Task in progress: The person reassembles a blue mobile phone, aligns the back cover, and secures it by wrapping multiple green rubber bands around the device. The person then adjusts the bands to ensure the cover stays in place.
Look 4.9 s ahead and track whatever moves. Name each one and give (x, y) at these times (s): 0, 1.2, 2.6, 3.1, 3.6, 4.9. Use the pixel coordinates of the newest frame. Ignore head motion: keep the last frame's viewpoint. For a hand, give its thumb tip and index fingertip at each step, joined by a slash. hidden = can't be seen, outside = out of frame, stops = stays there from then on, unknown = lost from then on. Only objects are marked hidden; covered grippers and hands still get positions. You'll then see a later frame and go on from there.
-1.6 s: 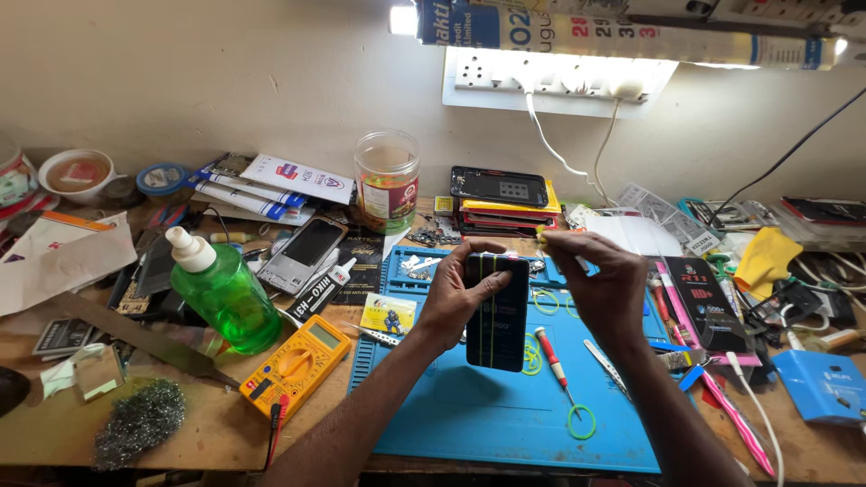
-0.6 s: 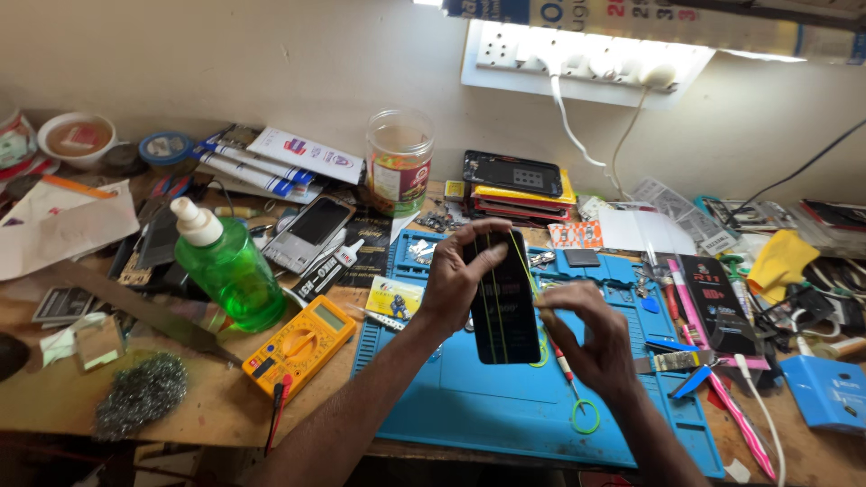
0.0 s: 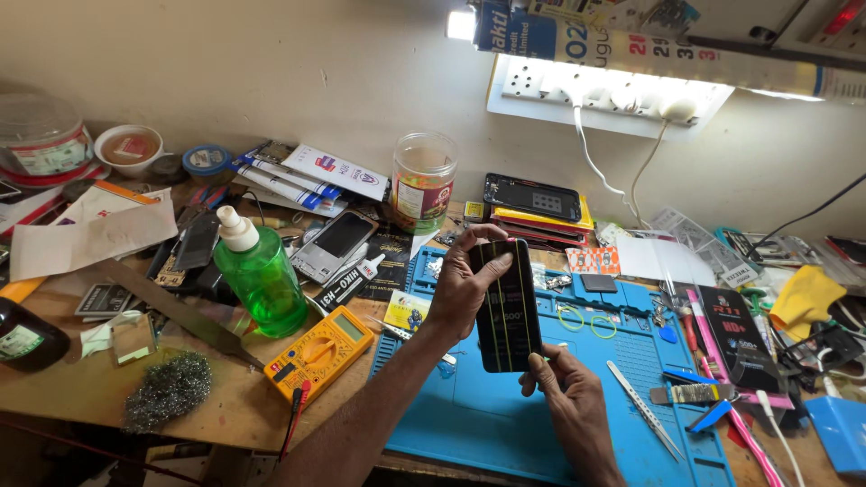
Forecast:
blue mobile phone: (506, 306) (453, 252) (535, 380) (510, 348) (491, 346) (521, 389)
green rubber band: (525, 304) (518, 379) (594, 414) (533, 346) (511, 335) hidden
green rubber band: (596, 447) (596, 447) (596, 447) hidden hidden (595, 377)
left hand: (510, 258)/(506, 241) (456, 222)/(447, 210) (548, 418)/(541, 363) (501, 322)/(496, 286) (477, 317)/(459, 291) (517, 399)/(519, 378)
right hand: (534, 358)/(524, 346) (528, 460)/(545, 426) (710, 402)/(579, 379) (584, 410)/(592, 395) (557, 400)/(573, 389) (595, 382)/(600, 366)

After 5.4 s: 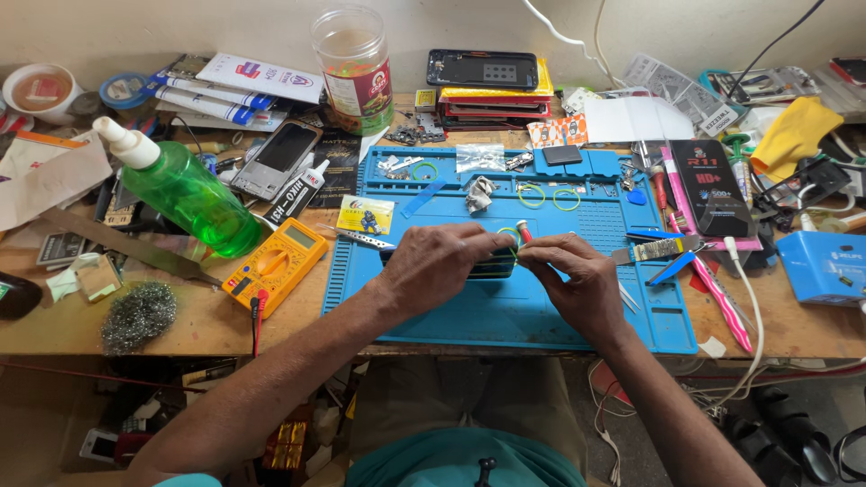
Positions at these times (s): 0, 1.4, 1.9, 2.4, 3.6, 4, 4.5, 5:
blue mobile phone: (487, 260) (404, 235) (376, 249) (421, 245) (418, 255) (483, 288) (466, 264) (418, 232)
green rubber band: (511, 243) (551, 291) (527, 294) (499, 297) (485, 303) (520, 302) (488, 255) (413, 177)
left hand: (484, 251)/(512, 234) (426, 211)/(426, 192) (499, 297)/(483, 276) (459, 249)/(459, 225) (451, 260)/(449, 237) (485, 305)/(475, 280) (491, 272)/(481, 249) (413, 182)/(395, 158)
right hand: (526, 265)/(523, 252) (616, 344)/(621, 324) (660, 311)/(522, 272) (544, 406)/(538, 362) (545, 400)/(527, 368) (679, 324)/(533, 292) (561, 272)/(557, 241) (518, 240)/(522, 226)

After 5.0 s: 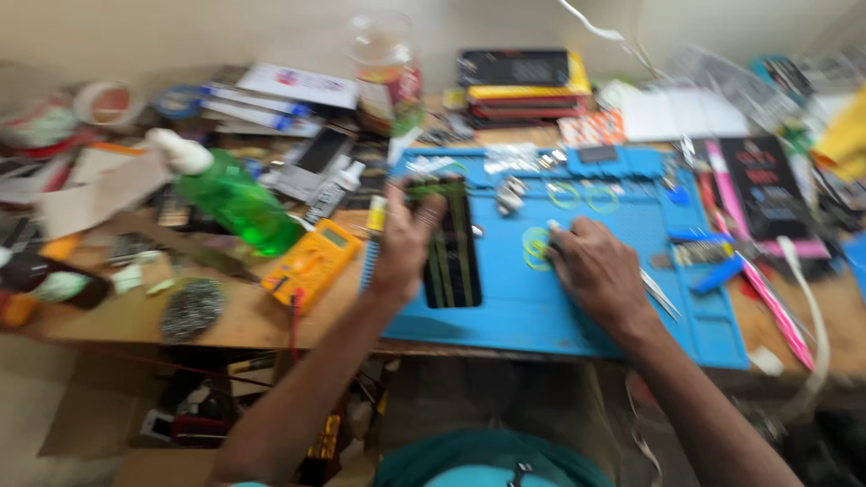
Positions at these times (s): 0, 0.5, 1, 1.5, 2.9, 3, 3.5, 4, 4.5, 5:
blue mobile phone: (445, 243) (476, 250) (470, 254) (444, 243) (438, 285) (434, 278) (442, 288) (426, 271) (513, 313) (448, 295)
green rubber band: (440, 189) (480, 207) (473, 209) (403, 211) hidden hidden (395, 326) (393, 320) (395, 328) (397, 335)
green rubber band: hidden hidden hidden (544, 269) (472, 258) (466, 259) (481, 260) (561, 327) (565, 351) (520, 323)
left hand: (439, 195)/(422, 169) (482, 219)/(450, 198) (469, 211)/(437, 192) (404, 218)/(398, 211) (454, 264)/(463, 238) (445, 254)/(452, 235) (468, 259)/(471, 242) (449, 254)/(451, 242) (517, 335)/(502, 302) (485, 302)/(486, 277)
right hand: (549, 251)/(553, 236) (518, 225)/(524, 203) (521, 215)/(527, 194) (548, 258)/(555, 253) (491, 268)/(486, 255) (493, 283)/(489, 266) (489, 286)/(485, 292) (580, 407)/(589, 373) (717, 397)/(583, 335) (532, 422)/(544, 365)

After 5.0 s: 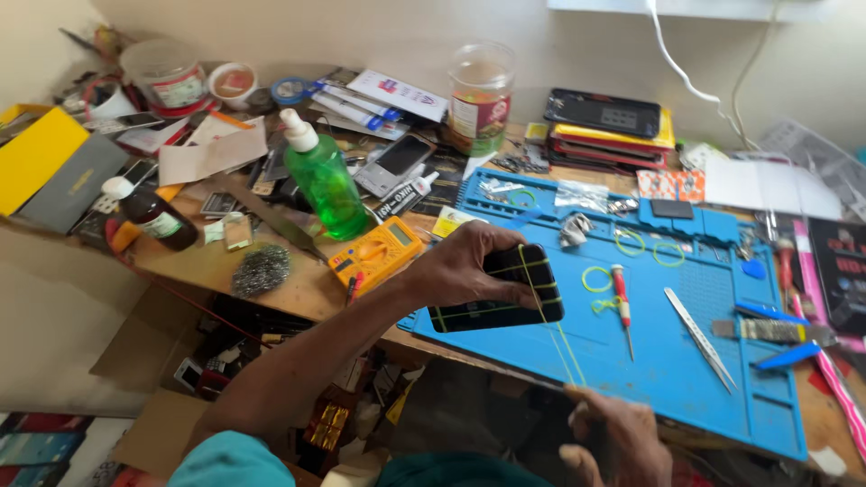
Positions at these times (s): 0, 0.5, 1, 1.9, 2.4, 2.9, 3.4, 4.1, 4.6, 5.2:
blue mobile phone: (497, 292) (496, 279) (521, 338) (502, 290) (501, 300) (500, 308) (521, 325) (534, 336) (526, 342) (480, 268)
green rubber band: (440, 319) (450, 316) hidden hidden hidden (445, 340) (477, 370) (522, 394) (511, 396) (450, 314)
green rubber band: (558, 338) (564, 358) (552, 324) (557, 374) (555, 316) (543, 287) (559, 286) (551, 278) (541, 284) (511, 219)
left hand: (534, 306)/(539, 283) (519, 290)/(520, 265) (542, 324)/(532, 305) (520, 310)/(514, 280) (517, 319)/(512, 316) (542, 292)/(539, 262) (549, 282)/(546, 262) (514, 274)/(512, 273) (527, 299)/(517, 268) (500, 235)/(499, 218)
right hand: (552, 437)/(574, 385) (686, 459)/(617, 440) (603, 378)/(544, 316) (690, 436)/(614, 418) (692, 328)/(549, 315) (579, 325)/(587, 298) (594, 315)/(600, 300) (571, 326)/(585, 290) (579, 310)/(595, 287) (589, 276)/(596, 267)

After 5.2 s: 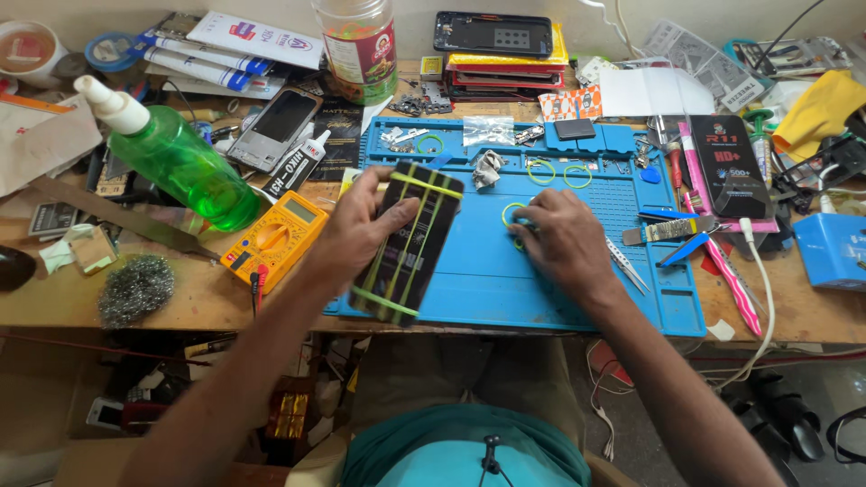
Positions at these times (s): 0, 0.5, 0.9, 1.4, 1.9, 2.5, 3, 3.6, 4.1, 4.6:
blue mobile phone: (406, 245) (429, 254) (430, 253) (405, 227) (425, 248) (364, 207) (378, 211) (395, 216) (472, 300) (408, 251)
green rubber band: (384, 302) hidden hidden hidden (379, 296) (338, 276) (342, 275) (346, 274) (350, 285) (355, 295)
green rubber band: (426, 185) (464, 247) (454, 231) (440, 209) (465, 217) (381, 159) (402, 173) (427, 188) (437, 212) (447, 234)
green rubber band: (516, 216) (536, 172) (446, 238) (448, 216) (438, 231) (494, 266) (477, 293) (473, 292) (488, 300) (455, 288)
left hand: (417, 206)/(414, 187) (435, 250)/(426, 230) (430, 256)/(429, 234) (398, 223)/(401, 199) (429, 232)/(427, 207) (371, 197)/(373, 177) (456, 288)/(452, 275) (406, 225)/(408, 196) (454, 288)/(445, 275) (424, 262)/(429, 231)
right hand: (517, 226)/(521, 216) (544, 188)/(538, 191) (466, 258)/(460, 244) (493, 239)/(493, 218) (465, 252)/(456, 253) (581, 328)/(550, 299) (514, 384)/(471, 295) (519, 398)/(519, 372) (670, 334)/(499, 285) (472, 376)/(484, 341)

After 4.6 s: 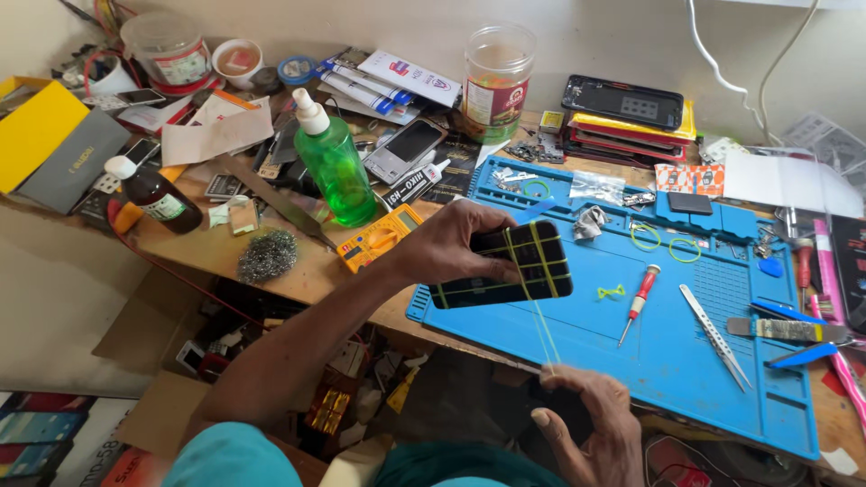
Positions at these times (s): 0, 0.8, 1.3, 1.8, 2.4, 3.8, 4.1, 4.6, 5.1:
blue mobile phone: (501, 266) (528, 272) (552, 316) (526, 291) (496, 267) (507, 259) (519, 261) (539, 261) (541, 266)
green rubber band: (441, 295) hidden hidden (485, 336) (466, 317) hidden hidden hidden hidden
green rubber band: (543, 260) (561, 298) (572, 320) (562, 253) (525, 220) hidden hidden hidden hidden
green rubber band: (536, 314) (571, 332) (545, 310) (544, 270) (510, 242) hidden hidden hidden hidden
twisted green rubber band: (610, 292) (610, 292) (610, 292) (610, 292) (610, 292) (524, 240) (511, 242) (510, 259) hidden
left hand: (515, 281)/(525, 253) (528, 290)/(527, 257) (528, 330)/(539, 300) (535, 280)/(544, 262) (498, 241)/(504, 221) (512, 261)/(513, 235) (511, 254)/(512, 246) (513, 261)/(517, 249) (521, 265)/(524, 249)
right hand: (532, 407)/(551, 376) (777, 431)/(632, 341) (515, 380)/(527, 336) (570, 317)/(583, 307) (634, 277)/(640, 256) (531, 246)/(531, 234) (539, 254)/(538, 248) (516, 288)/(512, 291) (570, 281)/(589, 243)

